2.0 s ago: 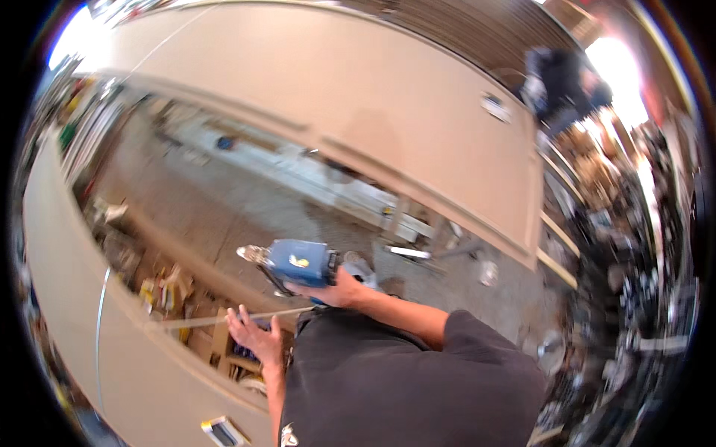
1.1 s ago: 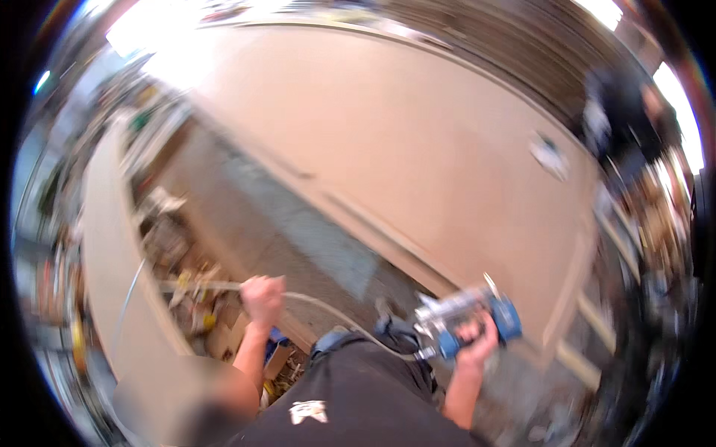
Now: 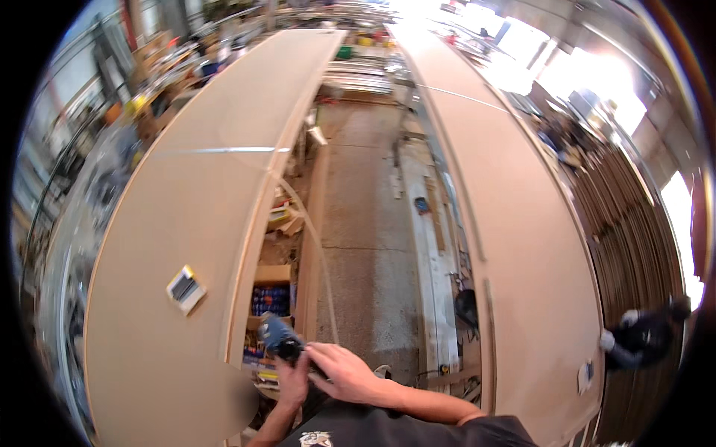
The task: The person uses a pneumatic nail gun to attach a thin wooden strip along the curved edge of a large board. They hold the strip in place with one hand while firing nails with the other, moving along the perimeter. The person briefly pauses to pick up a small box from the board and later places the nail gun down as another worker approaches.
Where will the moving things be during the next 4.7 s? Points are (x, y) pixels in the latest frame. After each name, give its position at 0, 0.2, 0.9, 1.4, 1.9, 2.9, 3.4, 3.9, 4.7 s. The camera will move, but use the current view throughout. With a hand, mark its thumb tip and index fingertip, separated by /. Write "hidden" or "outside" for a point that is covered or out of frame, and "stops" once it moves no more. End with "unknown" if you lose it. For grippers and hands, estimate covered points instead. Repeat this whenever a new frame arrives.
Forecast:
blue pneumatic nail gun: (285, 341) (260, 348) (404, 316) (438, 347) (450, 356) (436, 315) (393, 313) (447, 338) (447, 371)
left hand: (302, 353)/(296, 340) (269, 347)/(260, 337) (369, 381)/(358, 350) (382, 376)/(385, 353) (388, 366)/(375, 355) (438, 299)/(440, 308) (393, 301)/(403, 294) (180, 283)/(183, 283) (182, 290)/(167, 270)
right hand: (314, 377)/(306, 350) (315, 381)/(312, 353) (405, 318)/(397, 308) (428, 347)/(416, 338) (443, 354)/(436, 343) (423, 316)/(425, 311) (386, 326)/(403, 309) (441, 331)/(445, 330) (444, 365)/(446, 369)

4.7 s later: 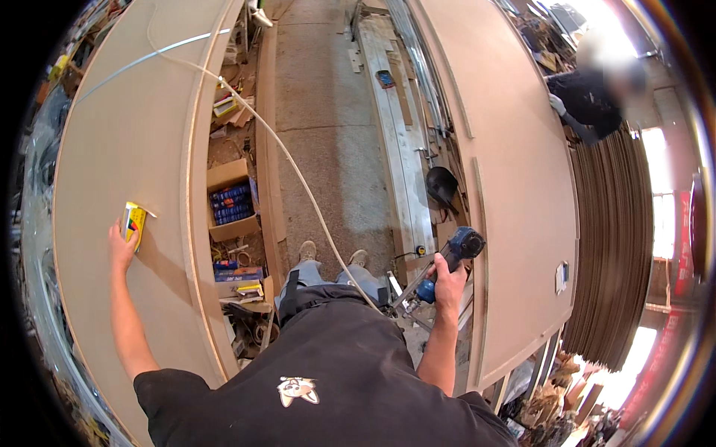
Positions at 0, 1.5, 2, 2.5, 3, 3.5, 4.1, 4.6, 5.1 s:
blue pneumatic nail gun: (445, 264) (499, 247) (488, 221) (505, 222) stops
small yellow nail box: (134, 223) (166, 265) (313, 316) (310, 327) (262, 302) (217, 292) (225, 290) (225, 290) hidden
left hand: (136, 233)/(116, 220) (172, 256)/(176, 253) (294, 309)/(291, 303) (310, 316)/(308, 313) (264, 297)/(266, 296) (208, 291)/(210, 292) (212, 298)/(204, 305) (338, 300)/(335, 298) (314, 281)/(311, 282)
right hand: (437, 254)/(438, 258) (502, 244)/(499, 239) (500, 228)/(482, 232) (478, 248)/(492, 242) (502, 249)/(514, 242) (519, 244)/(528, 235) (510, 254)/(518, 247) (479, 257)/(488, 249) (458, 254)/(468, 245)

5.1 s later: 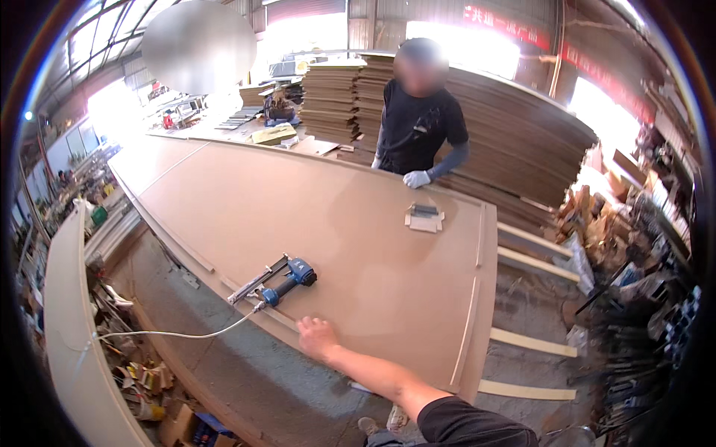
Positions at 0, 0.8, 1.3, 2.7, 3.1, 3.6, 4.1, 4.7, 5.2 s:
strip of metal nails: hidden hidden outside hidden hidden hidden hidden hidden (323, 402)
left hand: (275, 441)/(278, 443) outside unknown
right hand: (301, 336)/(301, 322) (313, 318)/(316, 306) (314, 307)/(319, 295) (300, 338)/(306, 329) (303, 341)/(307, 331) (299, 330)/(304, 322) (338, 303)/(337, 302) (324, 311)/(323, 298) (344, 299)/(352, 282)

